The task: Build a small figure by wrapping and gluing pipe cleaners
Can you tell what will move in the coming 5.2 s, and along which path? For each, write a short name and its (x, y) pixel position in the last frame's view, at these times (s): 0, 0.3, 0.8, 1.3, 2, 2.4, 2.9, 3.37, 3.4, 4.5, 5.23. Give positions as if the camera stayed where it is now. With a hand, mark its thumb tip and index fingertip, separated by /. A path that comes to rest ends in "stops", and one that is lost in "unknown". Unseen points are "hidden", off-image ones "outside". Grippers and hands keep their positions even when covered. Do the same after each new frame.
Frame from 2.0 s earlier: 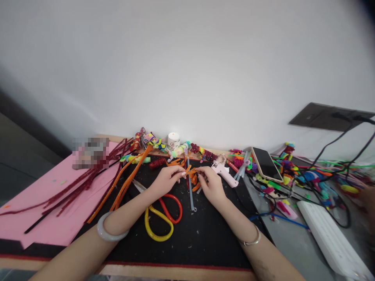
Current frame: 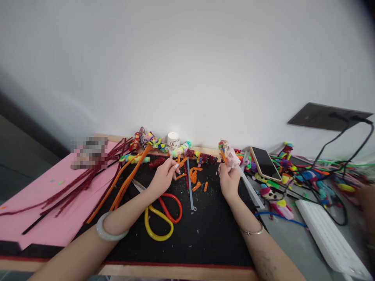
pale pink hot glue gun: (231, 155) (238, 154) (253, 153) (214, 164) (200, 168) (200, 168) (201, 168) (203, 167) (204, 167) (206, 166) (207, 165)

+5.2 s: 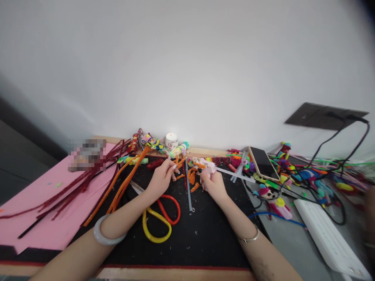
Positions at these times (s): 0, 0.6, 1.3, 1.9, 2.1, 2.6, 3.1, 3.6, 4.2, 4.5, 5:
pale pink hot glue gun: (206, 165) (210, 162) (216, 158) (210, 168) (213, 171) (218, 171) (218, 172) (221, 174) stops
orange pipe cleaner figure piece: (176, 161) (177, 161) (176, 161) (176, 161) (176, 161) (176, 161) (177, 160) (177, 161) (186, 169) (188, 173) (188, 174)
short orange pipe cleaner piece: (207, 187) (207, 187) (207, 187) (207, 187) (207, 187) (207, 187) (207, 187) (199, 180) (192, 174) stops
left hand: (175, 167)/(176, 171) (175, 166)/(176, 170) (175, 166)/(176, 170) (174, 167)/(176, 170) (174, 166)/(175, 170) (175, 166)/(176, 170) (175, 166)/(176, 170) (175, 166)/(176, 170) (183, 174)/(184, 180) (184, 176)/(185, 182) (186, 178)/(186, 184)

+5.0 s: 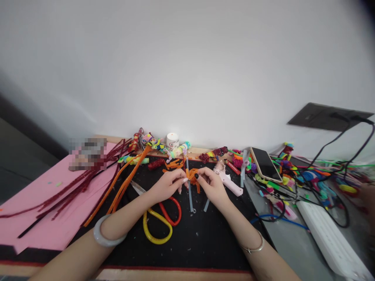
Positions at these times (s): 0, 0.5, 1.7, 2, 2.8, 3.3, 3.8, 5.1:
right hand: (198, 176)/(196, 176) (197, 177)/(197, 178) (196, 181)/(195, 185) (196, 182)/(195, 185) (196, 183)/(195, 185) (196, 183)/(195, 186) (195, 181)/(194, 184) (194, 184)/(194, 189)

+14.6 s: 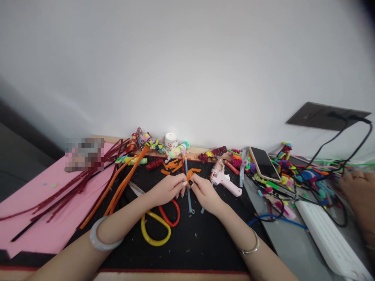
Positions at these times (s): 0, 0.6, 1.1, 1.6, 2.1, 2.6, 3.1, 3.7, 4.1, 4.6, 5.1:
orange pipe cleaner figure piece: (189, 177) (187, 174) (187, 175) (181, 166) (174, 162) (175, 163) (177, 163) (188, 175) (189, 179) stops
short orange pipe cleaner piece: (189, 178) (188, 175) (188, 176) (181, 166) (174, 162) (176, 163) (178, 163) (189, 176) (190, 180) stops
left hand: (187, 183)/(184, 190) (185, 179)/(183, 187) (184, 180)/(182, 186) (182, 176)/(180, 183) (175, 168)/(174, 174) (176, 169)/(175, 175) (178, 170)/(177, 176) (185, 179)/(184, 186) (187, 184)/(185, 192) (186, 183)/(187, 188) (186, 182)/(185, 189)
right hand: (192, 183)/(193, 189) (194, 181)/(190, 183) (192, 184)/(189, 185) (197, 180)/(194, 179) (208, 171)/(205, 170) (203, 173)/(203, 170) (205, 172)/(205, 182) (200, 177)/(193, 175) (196, 181)/(190, 183) (196, 181)/(190, 183) (194, 183)/(189, 186)

